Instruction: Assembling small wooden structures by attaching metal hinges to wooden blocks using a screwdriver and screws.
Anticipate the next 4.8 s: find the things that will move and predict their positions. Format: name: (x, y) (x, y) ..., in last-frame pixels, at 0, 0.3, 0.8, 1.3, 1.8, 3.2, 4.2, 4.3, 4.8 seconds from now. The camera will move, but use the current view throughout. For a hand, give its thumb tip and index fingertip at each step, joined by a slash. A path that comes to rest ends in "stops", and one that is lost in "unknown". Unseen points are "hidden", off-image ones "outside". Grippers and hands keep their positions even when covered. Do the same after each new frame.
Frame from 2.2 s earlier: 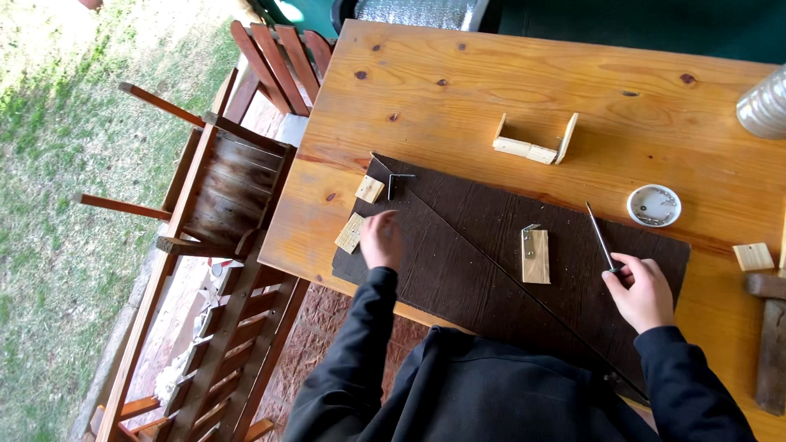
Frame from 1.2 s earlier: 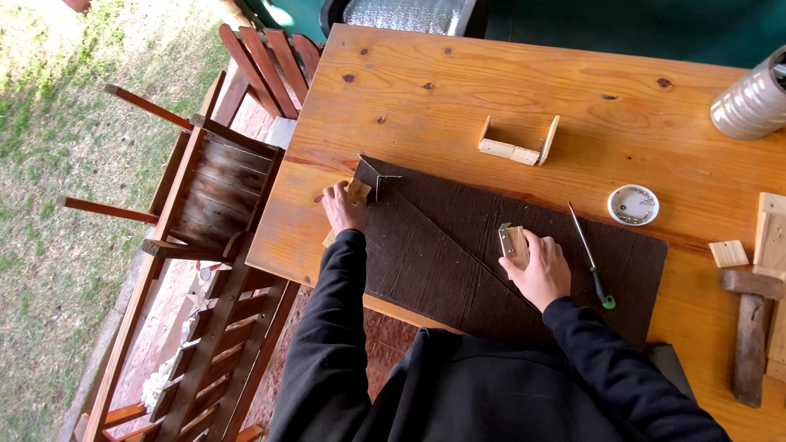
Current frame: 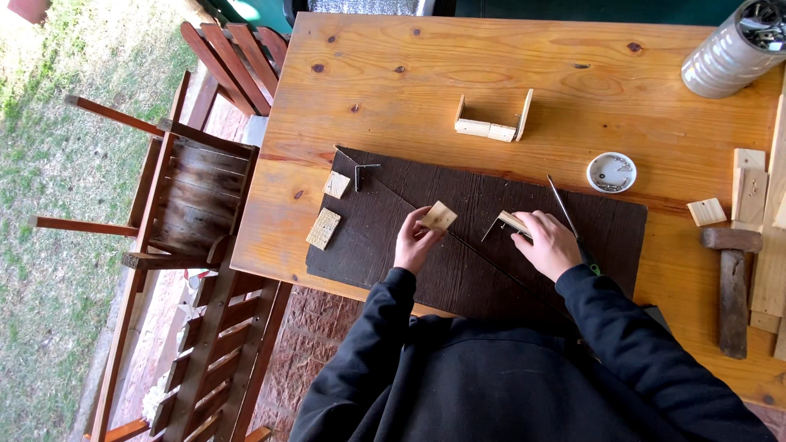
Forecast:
rectangular wooden block with metal bracket: (515, 225) (513, 226) (513, 226) (508, 224) (509, 248) (504, 213) stops
small square wooden block: (438, 219) (457, 215) (490, 222) (486, 223) (484, 221) (500, 233) stops
left hand: (441, 230)/(430, 207) (450, 222)/(449, 206) (482, 237)/(488, 219) (478, 238)/(482, 221) (472, 227)/(472, 220) (493, 239)/(489, 208) (497, 225)/(498, 212) stops
right hand: (513, 235)/(515, 216) (512, 236)/(513, 219) (512, 237)/(513, 219) (503, 230)/(503, 211) (506, 218)/(500, 214) (511, 227)/(509, 216) (520, 245)/(518, 230) stops

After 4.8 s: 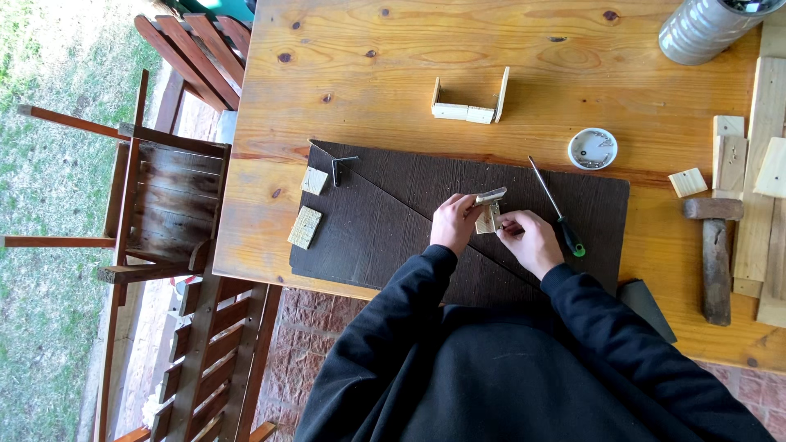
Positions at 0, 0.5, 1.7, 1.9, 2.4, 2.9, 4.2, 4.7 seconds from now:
left hand: (482, 208)/(480, 198) (487, 231)/(490, 224) (485, 238)/(501, 227) (484, 239)/(500, 229) (483, 238)/(499, 229) (481, 241)/(498, 229) (479, 243)/(500, 234) (479, 243)/(498, 238)
right hand: (500, 232)/(498, 219) (499, 232)/(498, 217) (562, 167)/(557, 164) (618, 140)/(613, 134) (603, 146)/(601, 143) (591, 147)/(593, 147) (498, 217)/(499, 214) (499, 220)/(502, 217)

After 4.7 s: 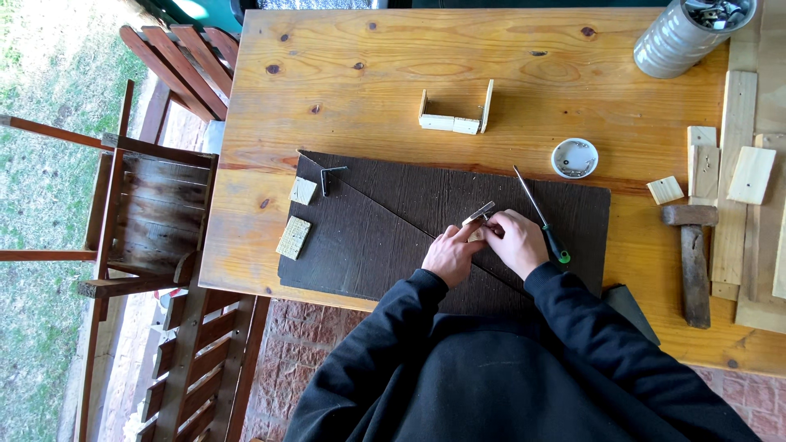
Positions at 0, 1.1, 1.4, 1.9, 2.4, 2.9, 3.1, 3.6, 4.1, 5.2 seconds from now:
screwdriver with black and green handle: (544, 225) (544, 225) (544, 225) (559, 232) (562, 214) (513, 215) (511, 214) (509, 213) (507, 216) (498, 213)
left hand: (468, 253)/(486, 247) (469, 253)/(486, 248) (468, 253)/(484, 249) (472, 250)/(486, 244) (480, 237)/(479, 224) (485, 241)/(484, 238) (485, 241)/(483, 238) (485, 243)/(479, 236) (486, 233)/(482, 224) (484, 234)/(482, 223)
right hand: (486, 229)/(489, 227) (486, 228)/(486, 226) (481, 229)/(490, 225) (562, 263)/(565, 231) (585, 217)/(598, 192) (525, 219)/(524, 188) (522, 217)/(521, 188) (521, 216)/(516, 184) (513, 220)/(508, 185) (502, 216)/(491, 189)

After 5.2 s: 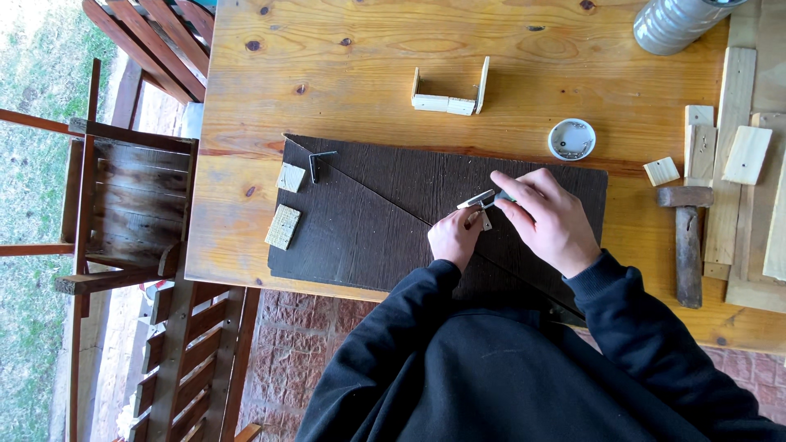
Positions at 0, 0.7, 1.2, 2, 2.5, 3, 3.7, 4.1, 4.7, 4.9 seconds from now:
screwdriver with black and green handle: (500, 199) (497, 198) (497, 196) (487, 197) (491, 192) (495, 191) (491, 199) (488, 198) stops
right hand: (504, 203)/(494, 174) (503, 201)/(487, 168) (499, 202)/(488, 167) (493, 202)/(472, 169) (496, 195)/(480, 167) (506, 190)/(482, 153) (493, 188)/(490, 172) (495, 198)/(491, 189) (484, 191)/(490, 186) (482, 190)/(486, 192)

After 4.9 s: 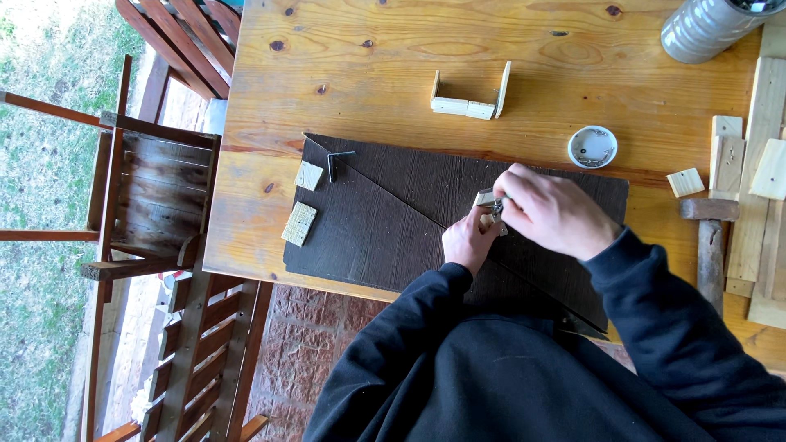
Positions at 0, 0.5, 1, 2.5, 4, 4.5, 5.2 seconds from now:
screwdriver with black and green handle: (500, 204) (499, 202) (506, 192) (498, 192) (510, 190) (510, 187) (522, 198)
right hand: (500, 196)/(504, 198) (499, 179)/(513, 179) (512, 193)/(504, 169) (510, 186)/(489, 157) (516, 184)/(497, 159) (513, 184)/(500, 153) (510, 196)/(516, 179)

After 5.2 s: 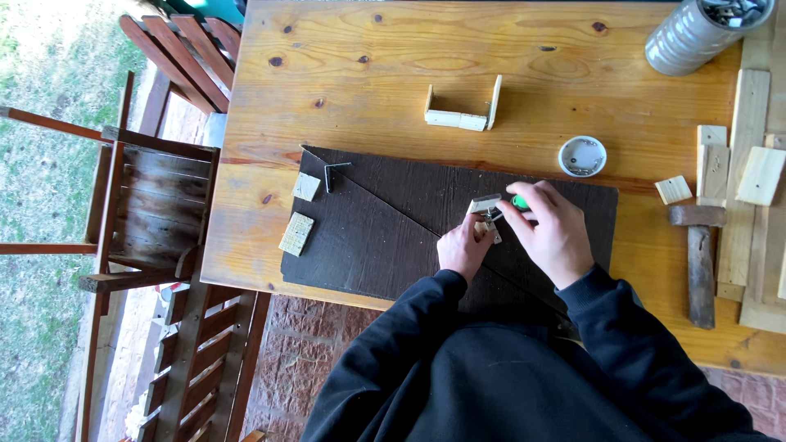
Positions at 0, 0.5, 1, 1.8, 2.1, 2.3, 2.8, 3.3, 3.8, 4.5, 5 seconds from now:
screwdriver with black and green handle: (511, 206) (582, 217) (561, 239) (557, 228) stops
left hand: (493, 235)/(480, 222) (486, 232)/(484, 224) (494, 238)/(485, 226) (493, 239)/(484, 226) (493, 239)/(484, 227) (494, 239)/(484, 228) (497, 240)/(496, 237) stops
right hand: (503, 205)/(508, 189) (589, 226)/(604, 224) (558, 253)/(567, 242) (606, 171)/(608, 169) (605, 161)/(602, 163) (602, 163)/(602, 165) (575, 158)/(582, 156) (511, 240)/(507, 234) (505, 239)/(502, 236) (505, 245)/(503, 240) (502, 246)/(504, 241)

